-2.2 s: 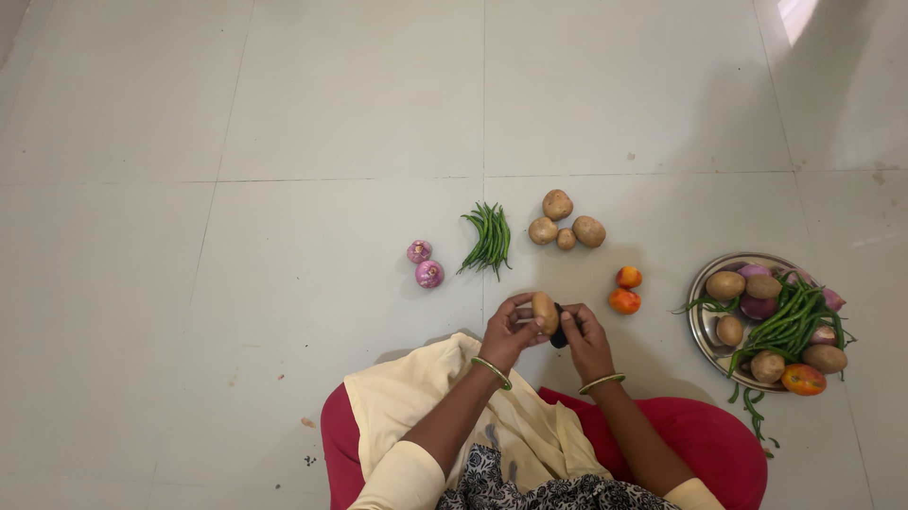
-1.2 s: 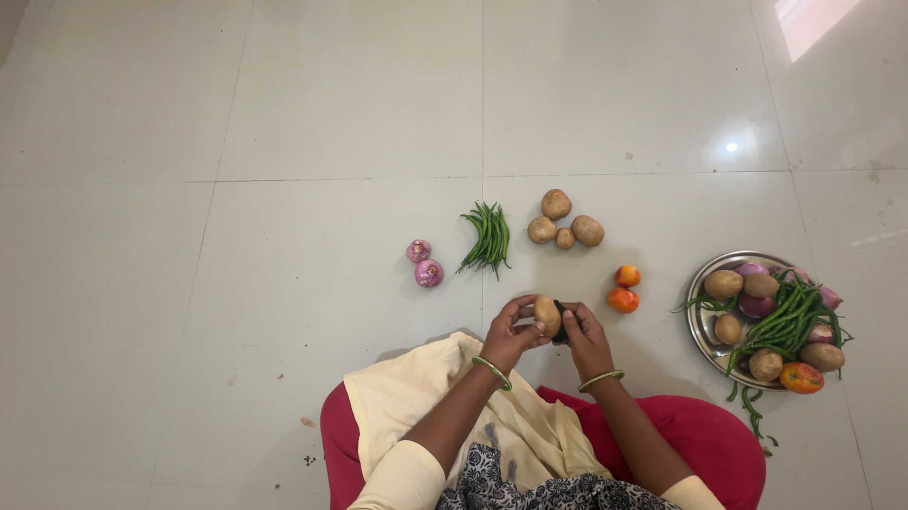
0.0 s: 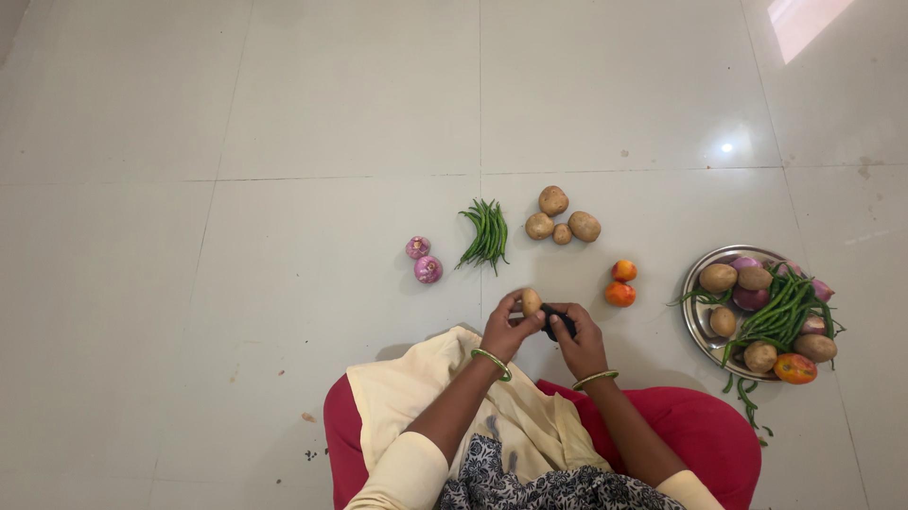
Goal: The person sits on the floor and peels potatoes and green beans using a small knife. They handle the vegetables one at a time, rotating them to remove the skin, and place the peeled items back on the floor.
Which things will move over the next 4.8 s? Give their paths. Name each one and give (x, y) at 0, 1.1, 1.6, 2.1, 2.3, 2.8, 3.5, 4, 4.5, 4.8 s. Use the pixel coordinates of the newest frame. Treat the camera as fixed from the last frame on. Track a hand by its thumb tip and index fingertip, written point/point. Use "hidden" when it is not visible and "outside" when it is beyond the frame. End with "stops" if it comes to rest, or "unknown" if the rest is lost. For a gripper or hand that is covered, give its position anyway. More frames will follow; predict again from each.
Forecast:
oval brown potato: (531, 303) (535, 296) (563, 318) (561, 283) (547, 268) (566, 221) hidden hidden (570, 206) (570, 206)
small black cloth: (558, 322) hidden hidden hidden hidden hidden hidden hidden (560, 323) (731, 286)
left hand: (539, 314)/(530, 292) (530, 307)/(517, 279) (555, 332)/(542, 293) (568, 301)/(544, 259) (538, 273)/(531, 248) (573, 237)/(572, 209) (564, 219)/(574, 202) (579, 229)/(578, 188) (594, 280)/(601, 233) (565, 333)/(563, 297)
right hand: (553, 317)/(551, 309) (544, 361)/(543, 341) (579, 332)/(559, 291) (528, 363)/(529, 328) (540, 365)/(541, 342) (542, 373)/(536, 339) (534, 378)/(538, 363) (540, 366)/(541, 336) (577, 330)/(562, 314) (717, 291)/(744, 278)

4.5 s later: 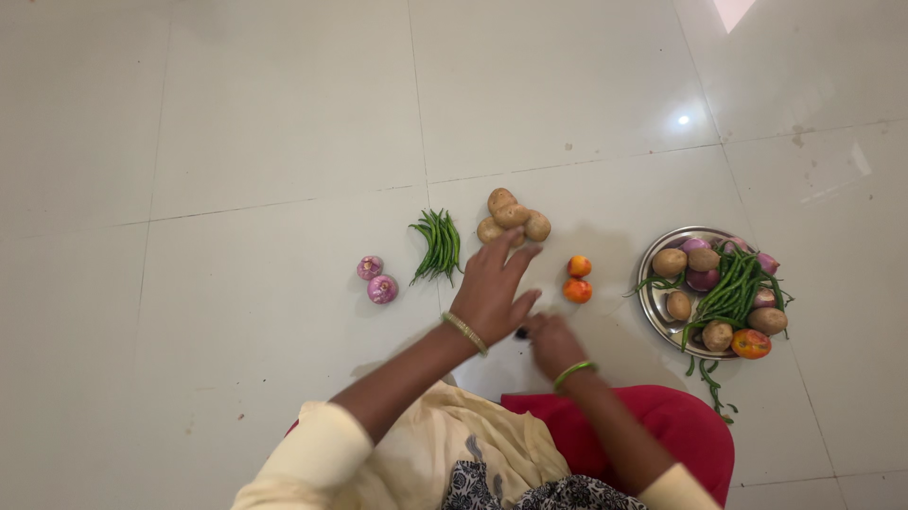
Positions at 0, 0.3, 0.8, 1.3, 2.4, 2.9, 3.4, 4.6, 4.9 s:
small black cloth: (522, 333) (678, 275) hidden hidden (614, 304) (541, 330) (536, 333) (535, 338) (530, 341)
pair of long green chilies: hidden hidden hidden hidden (606, 277) (524, 307) (515, 303) (503, 300) (509, 296)
left hand: (537, 295)/(536, 248) (511, 355)/(504, 318) (480, 329)/(474, 306) (481, 326)/(473, 305) (509, 340)/(511, 329) (519, 353)/(519, 342) (512, 345)/(509, 339) (510, 333)/(508, 332) (505, 330)/(504, 328)
right hand: (539, 338)/(523, 323) (666, 281)/(689, 266) (697, 298)/(738, 281) (706, 301)/(744, 285) (592, 307)/(618, 283) (523, 336)/(538, 307) (516, 337)/(526, 317) (520, 335)/(524, 328) (512, 341)/(517, 334)

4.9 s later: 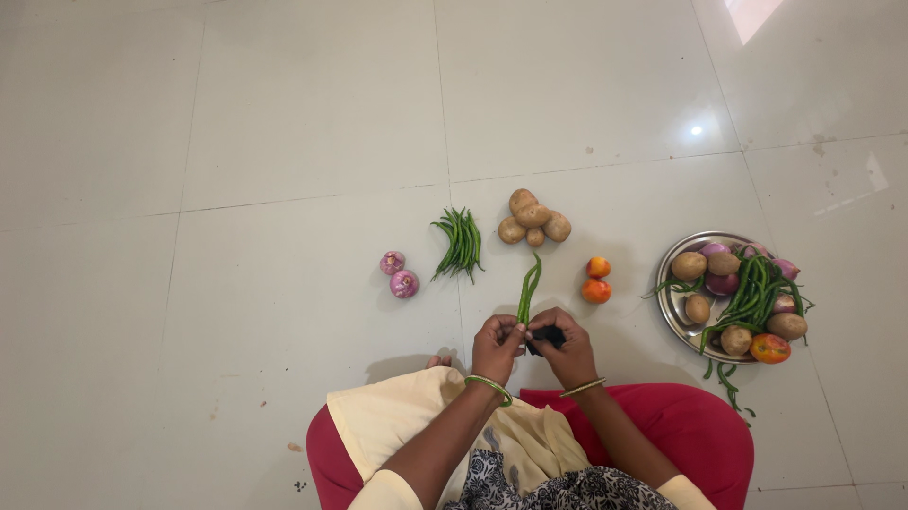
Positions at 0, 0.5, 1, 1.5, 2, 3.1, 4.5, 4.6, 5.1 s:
small black cloth: (548, 337) (552, 331) (543, 318) (539, 316) (544, 325) (550, 321) (561, 315) (551, 320) (544, 320)
pair of long green chilies: (528, 292) (504, 283) (528, 288) (546, 292) (557, 300) (557, 298) (559, 305) (554, 299) (551, 295)
left hand: (522, 325)/(521, 323) (507, 314)/(516, 314) (523, 321)/(530, 324) (532, 328)/(536, 327) (537, 334)/(540, 335) (542, 340)/(540, 344) (543, 336)/(547, 342) (538, 335)/(541, 341) (534, 329)/(538, 334)
right hand: (530, 337)/(535, 329) (537, 327)/(545, 319) (564, 311)/(555, 303) (543, 325)/(549, 300) (543, 322)/(553, 292) (542, 322)/(539, 296) (563, 305)/(554, 287) (551, 313)/(541, 294) (552, 314)/(544, 291)

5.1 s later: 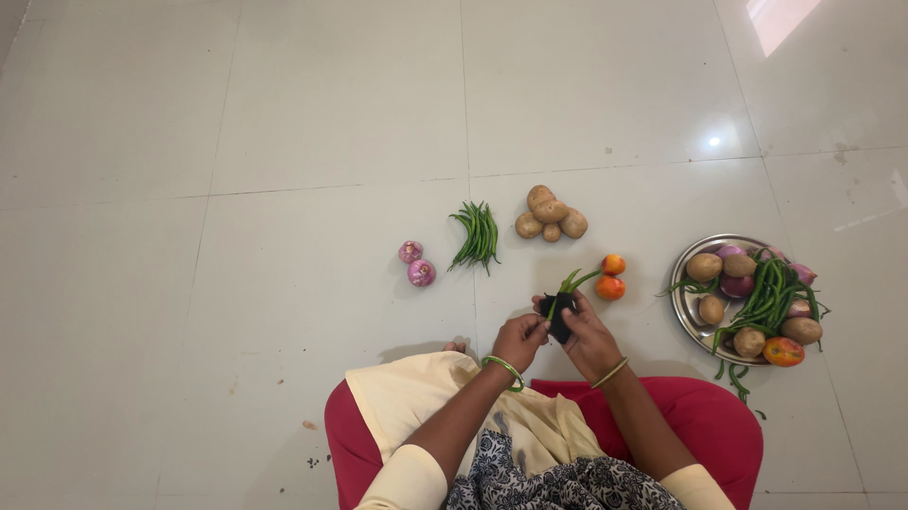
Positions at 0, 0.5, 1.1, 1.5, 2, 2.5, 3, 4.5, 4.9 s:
small black cloth: (559, 315) (575, 304) (562, 310) (584, 300) (634, 293) (558, 317) (586, 304) (559, 317) (591, 302)
pair of long green chilies: (566, 290) (576, 304) (568, 290) (573, 310) (582, 310) (557, 287) (573, 309) (556, 289) (570, 303)
left hand: (548, 324)/(552, 329) (559, 336)/(561, 344) (549, 328)/(548, 338) (559, 336)/(562, 342) (561, 339)/(565, 346) (543, 320)/(547, 325) (560, 337)/(563, 344) (544, 321)/(544, 324) (553, 330)/(555, 335)
right hand: (567, 309)/(560, 287) (574, 304)/(591, 274) (559, 307)/(564, 276) (580, 298)/(590, 271) (634, 284)/(649, 276) (565, 309)/(570, 283) (587, 295)/(600, 274) (553, 309)/(570, 281) (588, 294)/(602, 277)

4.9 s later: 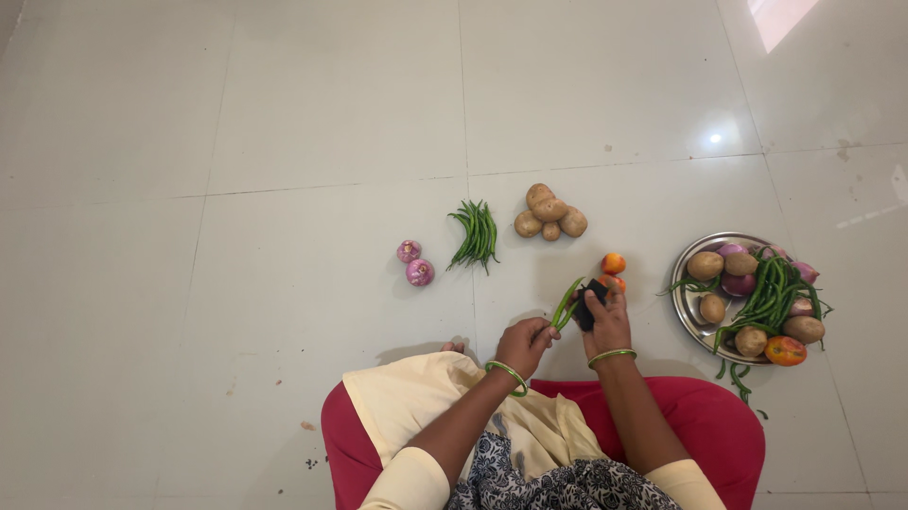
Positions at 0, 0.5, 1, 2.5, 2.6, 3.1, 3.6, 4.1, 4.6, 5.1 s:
small black cloth: (590, 302) (558, 316) (587, 301) (563, 316) (571, 310) (571, 308) (573, 308) (595, 300) (561, 316) (600, 300)
pair of long green chilies: (569, 303) (555, 287) (571, 305) (561, 285) (566, 295) (565, 294) (565, 296) (576, 304) (560, 285) (580, 315)
left hand: (552, 330)/(555, 335) (543, 322)/(543, 325) (560, 336)/(561, 344) (548, 326)/(550, 330) (555, 333)/(557, 339) (556, 332)/(559, 340) (558, 334)/(559, 342) (562, 339)/(564, 348) (547, 326)/(548, 335) (566, 347)/(566, 355)
right hand: (588, 293)/(601, 277) (551, 312)/(567, 280) (583, 292)/(594, 271) (554, 309)/(562, 276) (565, 303)/(572, 274) (569, 299)/(570, 275) (567, 301)/(575, 272) (592, 288)/(598, 268) (553, 309)/(558, 279) (596, 288)/(605, 269)

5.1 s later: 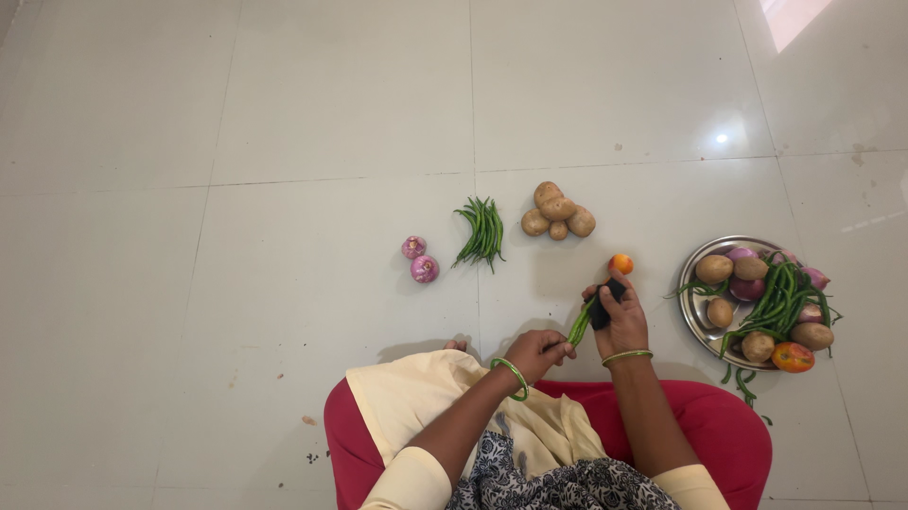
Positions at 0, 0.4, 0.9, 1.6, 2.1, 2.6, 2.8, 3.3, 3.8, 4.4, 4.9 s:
small black cloth: (606, 302) (567, 314) (584, 307) (562, 316) (564, 315) (563, 316) (562, 318) (593, 306) (565, 311) (605, 298) (558, 315)
pair of long green chilies: (585, 316) (563, 284) (576, 302) (561, 285) (565, 286) (570, 286) (569, 288) (578, 324) (567, 285) (581, 308) (567, 288)
left hand: (570, 348)/(570, 356) (552, 325)/(554, 331) (564, 340)/(565, 347) (547, 329)/(545, 332) (550, 325)/(540, 315) (547, 321)/(548, 320) (548, 326)/(548, 331) (566, 347)/(567, 355) (550, 317)/(550, 329) (557, 324)/(560, 344) (544, 311)/(552, 333)
right hand: (602, 290)/(611, 270) (564, 304)/(562, 278) (582, 296)/(587, 273) (552, 309)/(559, 278) (556, 307)/(564, 278) (554, 309)/(564, 275) (555, 310)/(565, 276) (590, 296)/(603, 273) (557, 305)/(566, 274) (606, 285)/(616, 267) (557, 308)/(564, 275)

